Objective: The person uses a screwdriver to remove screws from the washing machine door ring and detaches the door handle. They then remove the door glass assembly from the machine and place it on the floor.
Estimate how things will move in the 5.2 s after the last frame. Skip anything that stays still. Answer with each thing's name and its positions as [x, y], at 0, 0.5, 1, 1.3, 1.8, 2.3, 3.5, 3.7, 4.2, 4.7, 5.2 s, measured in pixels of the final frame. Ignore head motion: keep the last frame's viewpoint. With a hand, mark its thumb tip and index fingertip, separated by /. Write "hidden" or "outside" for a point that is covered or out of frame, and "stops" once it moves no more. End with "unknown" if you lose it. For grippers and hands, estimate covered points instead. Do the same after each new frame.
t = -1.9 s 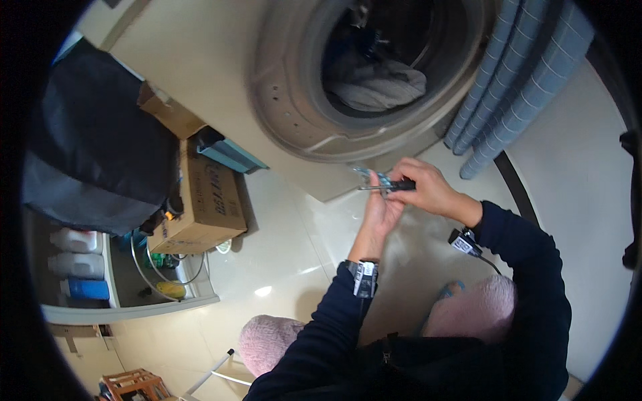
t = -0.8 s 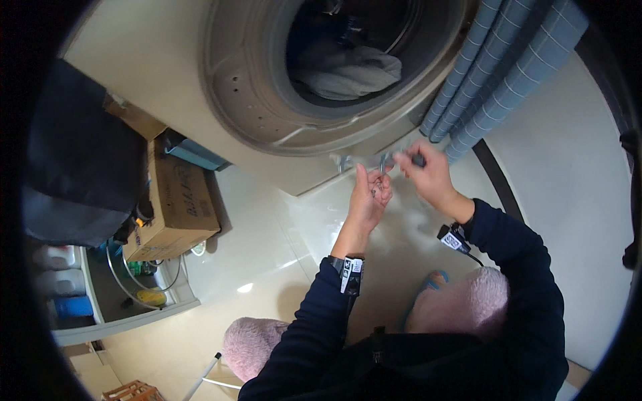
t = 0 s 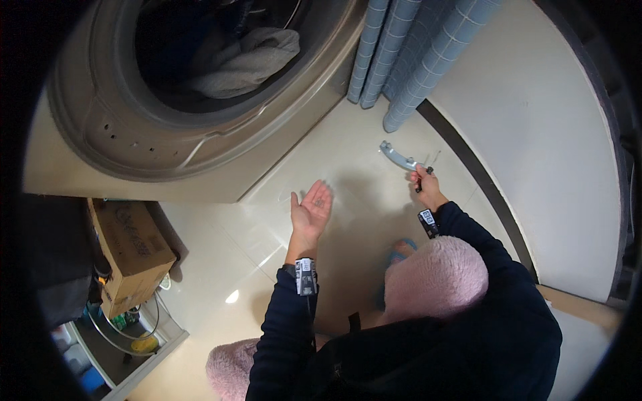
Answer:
black-handled screwdriver: [427, 170] [426, 178] [356, 178] [342, 192] [353, 202] [391, 175] hidden hidden hidden hidden hidden
small screws: [319, 202] [322, 191] [328, 193] [335, 198] hidden hidden hidden hidden hidden hidden hidden
left hand: [292, 192]/[318, 181] [284, 181]/[322, 166] [291, 182]/[326, 169] [307, 184]/[340, 176] [332, 189]/[354, 192] [325, 196]/[335, 195] unknown
right hand: [419, 164]/[416, 168] [414, 182]/[411, 183] [350, 186]/[349, 177] [340, 201]/[342, 190] [353, 209]/[357, 202] [390, 180]/[394, 177] unknown

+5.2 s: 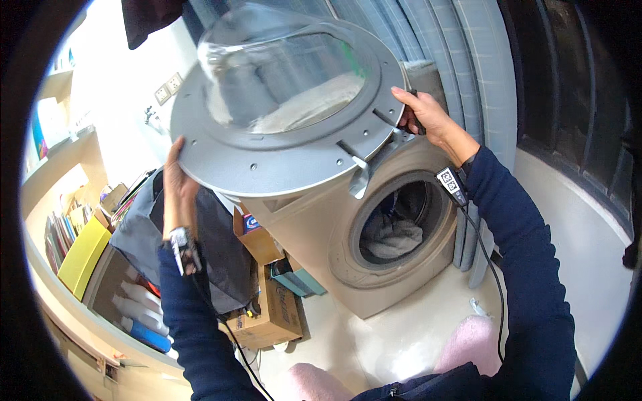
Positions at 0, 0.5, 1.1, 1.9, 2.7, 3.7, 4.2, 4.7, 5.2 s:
black-handled screwdriver: [413, 98] [403, 121] [348, 221] [349, 235] [400, 295] [383, 293] [419, 276] [399, 292] [416, 295]
round washing machine door with glass bowl: [288, 100] [201, 141] [210, 293] [261, 335] [361, 374] [350, 361] [332, 362] [339, 357] [333, 359]
left hand: [180, 138]/[190, 132] [131, 260]/[130, 241] [235, 336]/[222, 323] [302, 386]/[293, 378] [336, 399]/[340, 390] [318, 369]/[304, 360] [305, 355]/[288, 348] [301, 349]/[286, 341] [302, 346]/[290, 340]
right hand: [394, 92]/[395, 113] [378, 124]/[377, 134] [333, 243]/[339, 217] [346, 258]/[347, 237] [393, 307]/[388, 294] [383, 303]/[381, 292] [411, 282]/[407, 277] [395, 297]/[394, 295] [405, 295]/[402, 295]

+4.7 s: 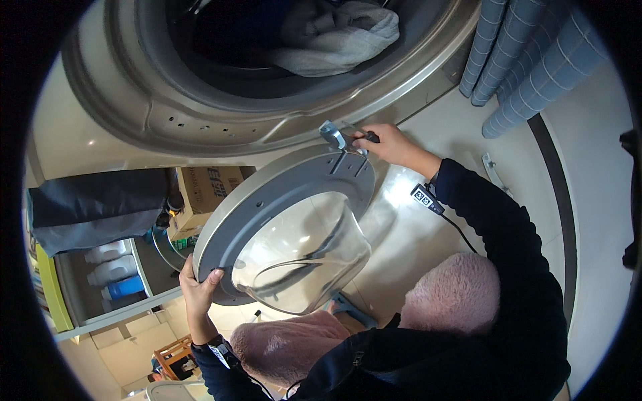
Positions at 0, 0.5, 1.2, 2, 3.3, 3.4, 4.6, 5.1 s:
black-handled screwdriver: [365, 135] [394, 138] [377, 176] [358, 173] [305, 176] [304, 176] [342, 134] [250, 173]
round washing machine door with glass bowl: [291, 241] [286, 238] [288, 242] [259, 258] [198, 256] [196, 256] [205, 273] [192, 294]
left hand: [220, 272]/[208, 253] [219, 267]/[210, 254] [221, 274]/[212, 261] [179, 312]/[182, 304] [120, 302]/[127, 300] [120, 301]/[127, 300] [123, 331]/[113, 314] [125, 329]/[119, 315]
right hand: [358, 145]/[358, 139] [377, 139]/[372, 137] [364, 185]/[368, 185] [340, 182]/[345, 183] [284, 184]/[291, 184] [284, 184]/[291, 184] [305, 143]/[304, 137] [250, 212]/[233, 154]

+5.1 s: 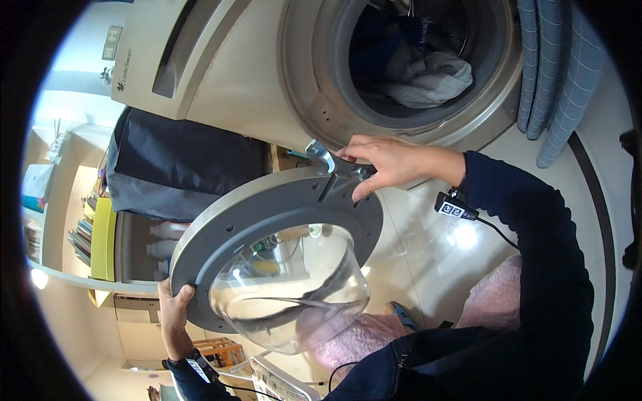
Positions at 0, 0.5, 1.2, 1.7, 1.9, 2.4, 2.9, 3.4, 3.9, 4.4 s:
black-handled screwdriver: [359, 171] [355, 166] [395, 215] [405, 204] [403, 197] hidden hidden hidden hidden hidden
round washing machine door with glass bowl: [281, 266] [279, 264] [279, 265] [278, 264] [273, 271] [323, 298] [325, 287] [325, 281] [331, 285] [334, 290]
left hand: [188, 287]/[182, 278] [185, 287]/[190, 289] [185, 286]/[189, 282] [154, 297]/[155, 284] [125, 305]/[133, 294] [183, 326]/[188, 281] [136, 283]/[181, 281] [125, 278]/[192, 311] [135, 284]/[203, 316] [122, 296]/[203, 324]
right hand: [356, 199]/[345, 157] [346, 189]/[356, 159] [376, 220]/[383, 220] [385, 204]/[389, 209] [386, 201]/[393, 213] [400, 228]/[399, 243] [403, 218]/[406, 232] [396, 205]/[397, 223] [404, 206]/[405, 218] [405, 215]/[404, 218]

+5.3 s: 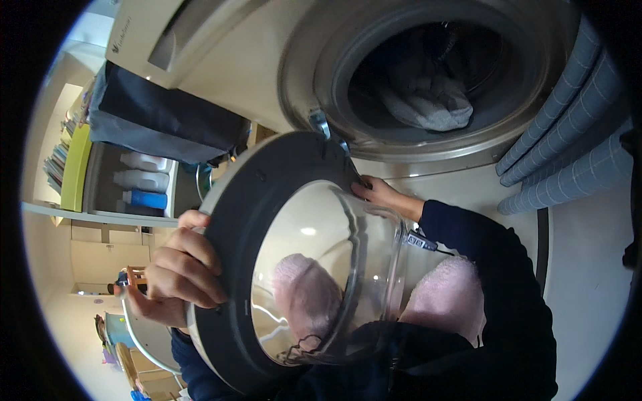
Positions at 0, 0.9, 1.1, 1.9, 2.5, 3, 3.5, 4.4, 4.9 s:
black-handled screwdriver: [362, 181] [375, 188] [379, 180] [410, 196] hidden hidden hidden [400, 207] [434, 205]
round washing machine door with glass bowl: [306, 266] [286, 270] [293, 268] [295, 267] [297, 263] [296, 261] [298, 257] [307, 253] [300, 261]
left hand: [131, 281]/[212, 305] [104, 240]/[177, 277] [114, 251]/[184, 285] [129, 260]/[193, 290] [130, 262]/[169, 269] [323, 252]/[335, 243] [349, 230]/[366, 243] [362, 229]/[381, 243] [358, 227]/[381, 245]
right hand: [349, 186]/[352, 190] [360, 192]/[369, 197] [362, 185]/[370, 192] [400, 207]/[403, 206] [367, 228]/[364, 231] [362, 225]/[365, 232] [374, 211]/[366, 216] [393, 260]/[387, 214] [413, 245]/[399, 193]

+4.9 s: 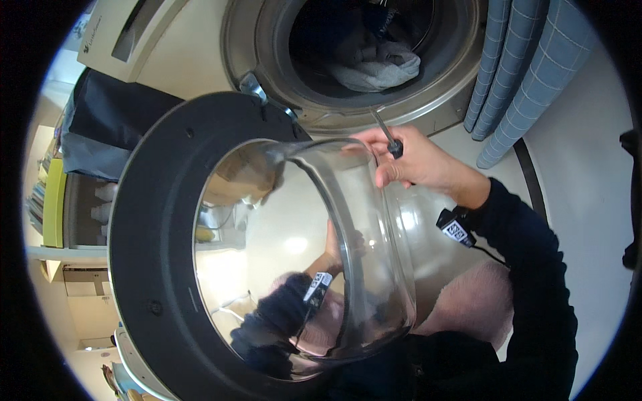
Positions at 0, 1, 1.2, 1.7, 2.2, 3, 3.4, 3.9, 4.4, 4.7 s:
black-handled screwdriver: [390, 139] [386, 152] [388, 152] [390, 151] [388, 147] [377, 142] [299, 71] [287, 93] [286, 105] [384, 164]
round washing machine door with glass bowl: [269, 253] [270, 252] [272, 250] [275, 250] [276, 251] [287, 242] [281, 246] [278, 259] [274, 256] [284, 243]
left hand: [330, 211]/[360, 226] [339, 217]/[352, 232] [332, 215]/[351, 229] [335, 217]/[355, 228] [339, 219]/[354, 235] [337, 209]/[358, 227] [336, 217]/[356, 240] [333, 219]/[347, 242] [331, 225]/[353, 245] [330, 220]/[352, 242]
right hand: [374, 183]/[352, 144] [364, 188]/[344, 146] [366, 188]/[346, 147] [366, 188]/[348, 145] [363, 178]/[346, 145] [352, 168]/[341, 130] [282, 101]/[285, 73] [264, 113]/[269, 104] [272, 117]/[280, 98] [369, 199]/[346, 160]

